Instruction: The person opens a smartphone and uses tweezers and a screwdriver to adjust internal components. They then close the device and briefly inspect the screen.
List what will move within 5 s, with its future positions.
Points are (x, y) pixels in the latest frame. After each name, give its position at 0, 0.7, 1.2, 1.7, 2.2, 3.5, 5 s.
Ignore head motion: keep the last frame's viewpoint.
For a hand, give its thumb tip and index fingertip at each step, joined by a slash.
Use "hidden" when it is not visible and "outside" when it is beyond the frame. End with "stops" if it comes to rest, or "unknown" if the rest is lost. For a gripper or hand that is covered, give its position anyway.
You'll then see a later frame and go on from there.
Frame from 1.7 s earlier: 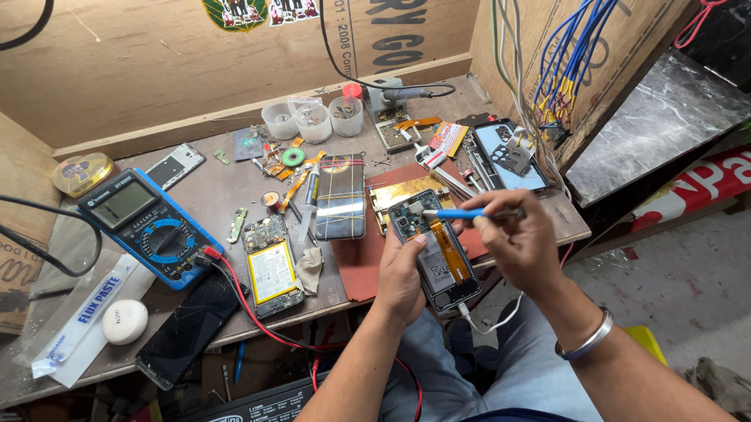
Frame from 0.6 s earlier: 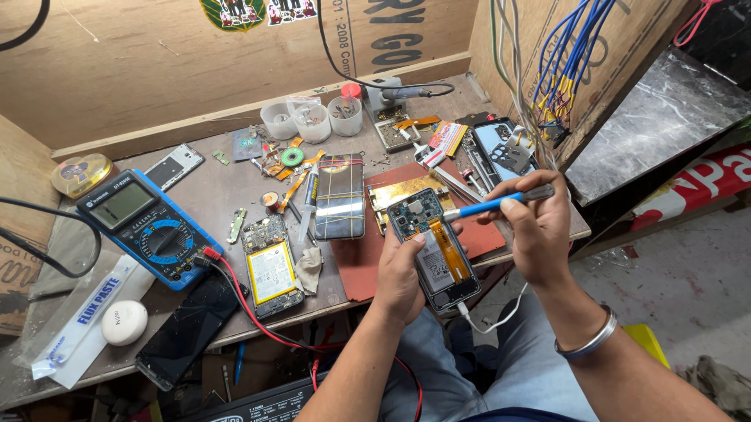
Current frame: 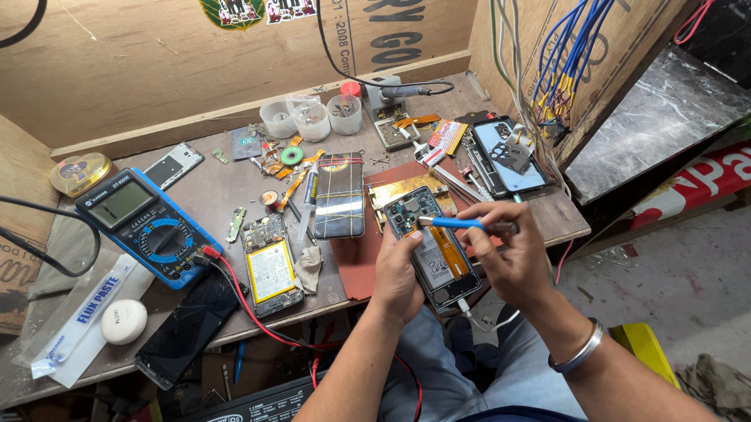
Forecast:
blue-handled metal tool: (467, 223) (468, 223) (467, 220) (464, 228) (460, 230) (467, 218) (476, 182)
left hand: (418, 234)/(417, 204) (420, 242)/(418, 206) stops
right hand: (475, 230)/(488, 218) (475, 229)/(489, 216) (475, 227)/(489, 215) (473, 232)/(487, 221) (468, 234)/(480, 222) (473, 224)/(488, 213) (487, 190)/(486, 181)

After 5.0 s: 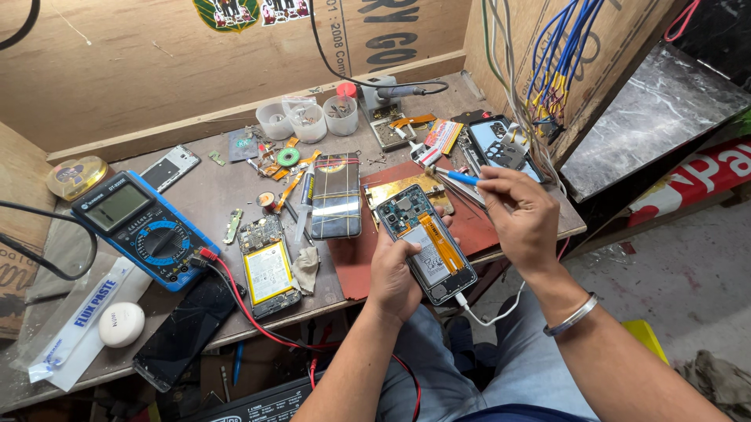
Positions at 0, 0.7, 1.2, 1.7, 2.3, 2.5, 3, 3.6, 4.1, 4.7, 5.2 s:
smartphone with back cover removed: (427, 244) (424, 242) (423, 235) (418, 225) (452, 208) (447, 213) (432, 218) stops
white charging cable: (486, 324) (488, 323) (482, 316) (523, 272) (488, 291) (488, 292) (477, 298) (470, 302) stops
left hand: (417, 247)/(413, 202) (412, 244)/(416, 199) (412, 238)/(421, 195) (411, 229)/(405, 190) (411, 210)/(398, 176) (411, 207)/(408, 180) (407, 207)/(403, 189) (409, 210)/(405, 197) stops
right hand: (484, 189)/(482, 180) (469, 195)/(469, 185) (477, 186)/(485, 179) (423, 283)/(432, 236) (491, 238)/(465, 207) (493, 239)/(463, 212) (476, 237)/(456, 215) (450, 244)/(451, 208) (444, 249)/(449, 208) (446, 245)/(450, 207) (447, 242)/(449, 208)

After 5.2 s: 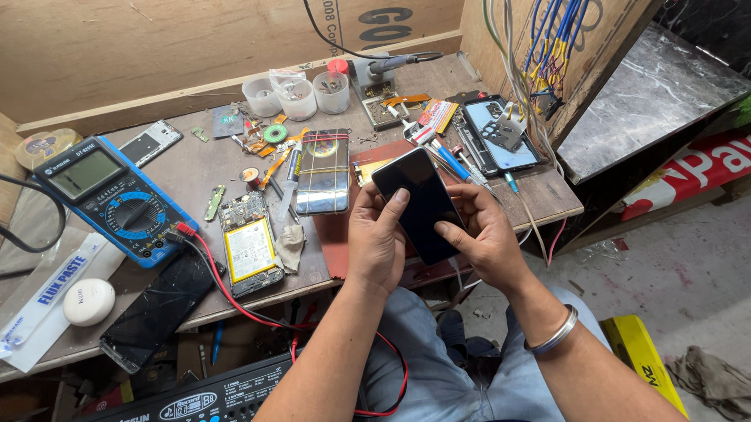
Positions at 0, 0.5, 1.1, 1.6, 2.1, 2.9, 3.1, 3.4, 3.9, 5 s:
left hand: (402, 192)/(394, 181) (400, 193)/(394, 181) (398, 191)/(394, 177) (386, 187)/(396, 176) stops

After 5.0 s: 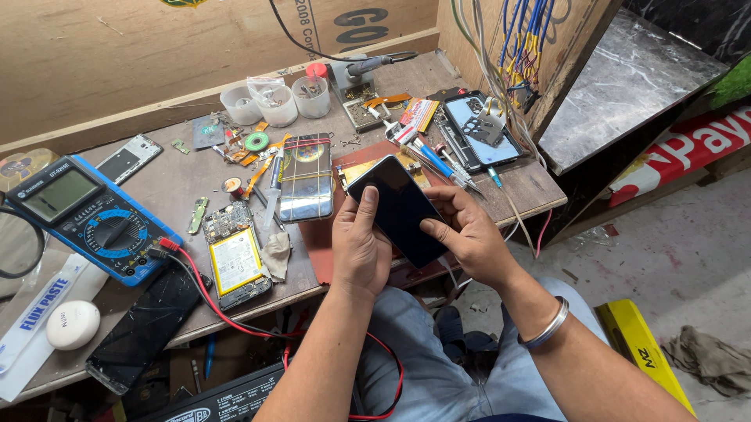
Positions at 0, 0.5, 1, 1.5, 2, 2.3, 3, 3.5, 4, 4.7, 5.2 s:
smartphone with back cover removed: (400, 211) (399, 211) (400, 212) (401, 211) (401, 211) (401, 211) (403, 210) (415, 194) (415, 187) (418, 193) (421, 195)
left hand: (368, 191)/(377, 181) (368, 191)/(377, 180) (369, 190)/(377, 180) (370, 190)/(377, 180) (369, 190)/(377, 178) (369, 189)/(377, 179) (376, 192)/(379, 175) (401, 209)/(384, 164) (394, 205)/(376, 161) (385, 220)/(362, 180) (391, 254)/(381, 230)
right hand: (425, 225)/(421, 196) (425, 225)/(421, 196) (426, 225)/(421, 196) (426, 225)/(421, 196) (426, 224)/(421, 196) (427, 223)/(422, 195) (429, 220)/(424, 193) (441, 200)/(434, 178) (440, 189)/(433, 171) (445, 196)/(436, 178) (446, 209)/(436, 184)

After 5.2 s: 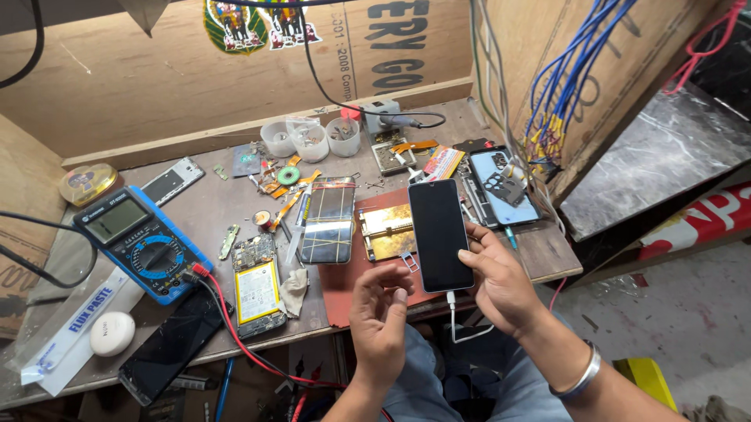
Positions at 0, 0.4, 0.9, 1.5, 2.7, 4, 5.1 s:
smartphone with back cover removed: (440, 234) (429, 222) (438, 215) (435, 213) (428, 219) (434, 230) (428, 225)
white charging cable: (455, 340) (464, 328) (466, 321) (462, 319) stops
small SIM card tray: (410, 260) (410, 260) (410, 260) hidden (339, 213) hidden hidden
left hand: (403, 292)/(396, 268) (407, 295)/(402, 273) (412, 285)/(406, 262) (407, 266)/(405, 242) (336, 207)/(318, 183) (480, 169)/(477, 152) (374, 195)/(451, 196)
right hand: (463, 252)/(456, 225) (455, 232)/(445, 210) (468, 227)/(454, 203) (464, 224)/(451, 200) (456, 231)/(443, 206) (464, 243)/(451, 215) (456, 240)/(445, 209)

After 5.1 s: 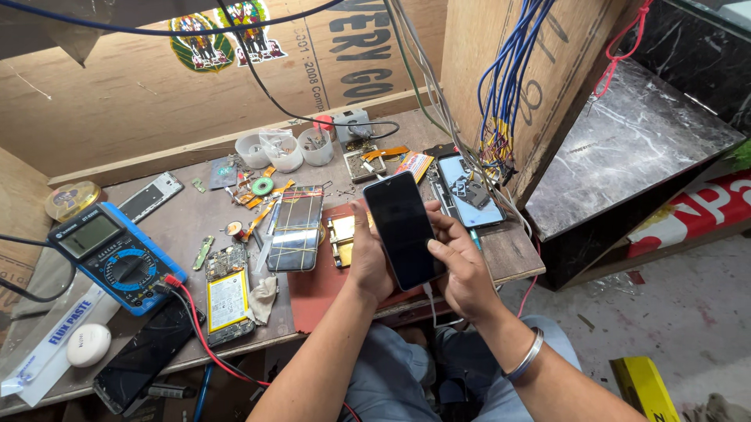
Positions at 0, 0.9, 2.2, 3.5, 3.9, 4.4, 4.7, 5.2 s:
smartphone with back cover removed: (404, 230) (381, 228) (373, 219) (381, 224) stops
white charging cable: (437, 325) (437, 320) (422, 314) (439, 316) stops
left hand: (348, 202)/(426, 200) (322, 208)/(397, 199) (364, 229)/(405, 205) (394, 251)/(403, 204) (403, 240)/(403, 204) stops
right hand: (432, 243)/(422, 213) (414, 257)/(404, 232) (408, 270)/(408, 243) (428, 251)/(430, 234) stops

